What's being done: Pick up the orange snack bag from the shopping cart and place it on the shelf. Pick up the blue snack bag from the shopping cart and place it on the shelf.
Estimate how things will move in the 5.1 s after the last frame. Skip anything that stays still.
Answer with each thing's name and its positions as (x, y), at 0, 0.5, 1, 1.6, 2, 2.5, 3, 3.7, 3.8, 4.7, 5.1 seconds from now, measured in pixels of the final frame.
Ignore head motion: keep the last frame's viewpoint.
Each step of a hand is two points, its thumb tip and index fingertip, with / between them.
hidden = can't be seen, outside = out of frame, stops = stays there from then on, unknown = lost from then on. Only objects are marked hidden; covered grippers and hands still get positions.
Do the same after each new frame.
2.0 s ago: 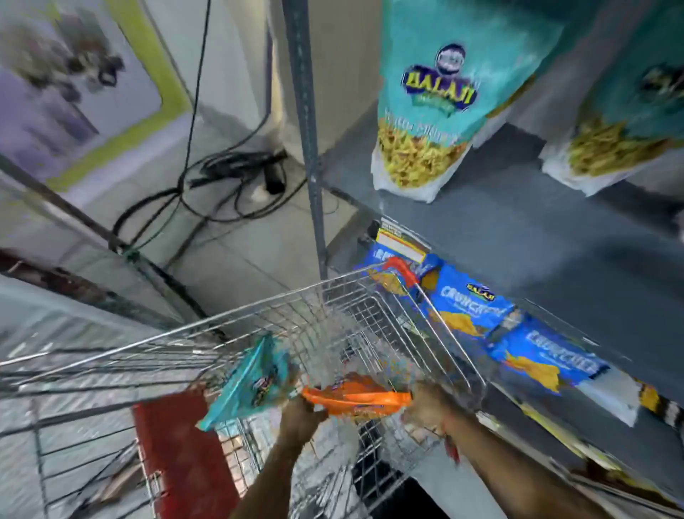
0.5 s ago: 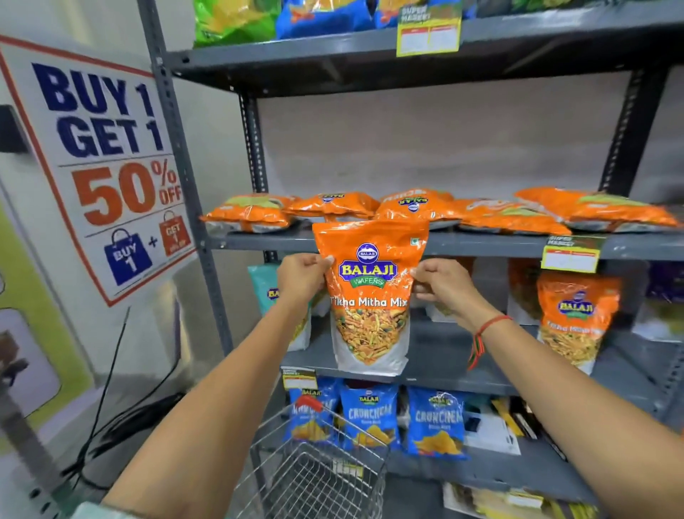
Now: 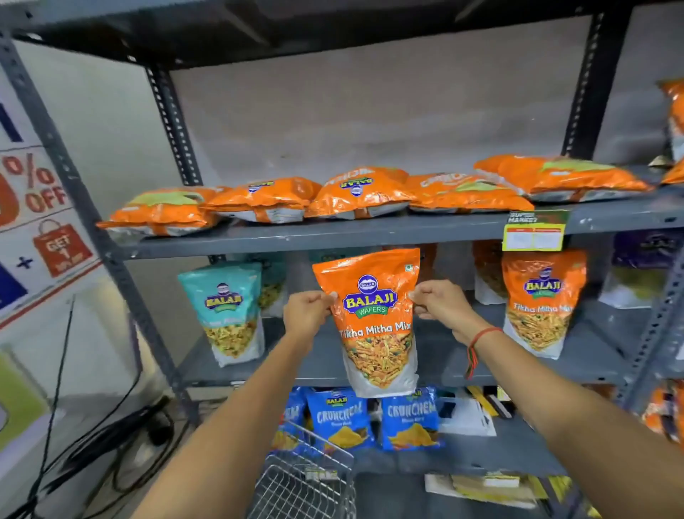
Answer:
orange Balaji Tikha Mitha Mix bag: (373, 321) (413, 313) (415, 311) (419, 315) stops
teal Balaji Khatta Mitha Mix bag: outside outside outside outside outside outside (197, 496) (278, 290) (282, 291) (322, 307) (330, 307)
left hand: (337, 292)/(337, 303) (394, 282)/(396, 291) (372, 286)/(364, 286) (66, 503)/(52, 515) outside outside (134, 515)/outside (220, 248)/(221, 257) (226, 250)/(227, 259) (292, 287)/(292, 288) (306, 302)/(303, 297)
right hand: (410, 293)/(409, 302) (447, 284)/(444, 293) (437, 270)/(447, 270) (161, 400)/(163, 388) outside outside (228, 461)/(248, 470) (311, 249)/(331, 270) (314, 251)/(330, 272) (346, 288)/(346, 299) (339, 295)/(344, 294)

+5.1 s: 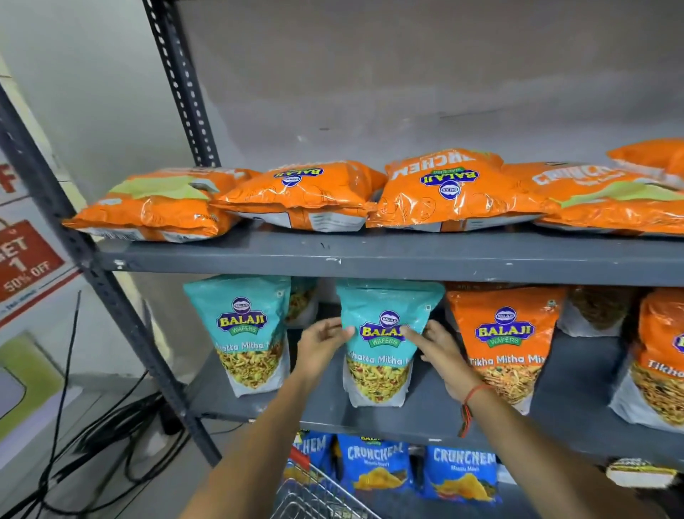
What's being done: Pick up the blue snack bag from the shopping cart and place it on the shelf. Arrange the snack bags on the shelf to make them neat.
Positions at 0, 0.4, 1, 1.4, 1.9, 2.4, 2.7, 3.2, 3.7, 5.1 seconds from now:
orange Balaji Tikha Mitha Mix bag: (506, 347) (506, 347) (506, 347) (506, 347) (492, 350) (511, 345) stops
orange Balaji Tikha Mitha Mix bag: (657, 364) (657, 364) (657, 364) (657, 364) (657, 364) (657, 364) (657, 364) (657, 364) (675, 360) hidden
left hand: (354, 335)/(351, 326) (368, 394)/(354, 371) (400, 368)/(382, 369) (499, 419)/(479, 393) (507, 399)/(479, 383) (507, 405)/(480, 384) (521, 423)/(496, 398) (648, 449)/(616, 419) (677, 418)/(618, 391) (227, 442)/(209, 424)
right hand: (401, 331)/(405, 325) (390, 398)/(399, 370) (433, 409)/(451, 371) (549, 438)/(563, 408) (531, 407)/(534, 382) (552, 412)/(566, 389) (581, 442)/(587, 414) outside outside (295, 450)/(304, 417)

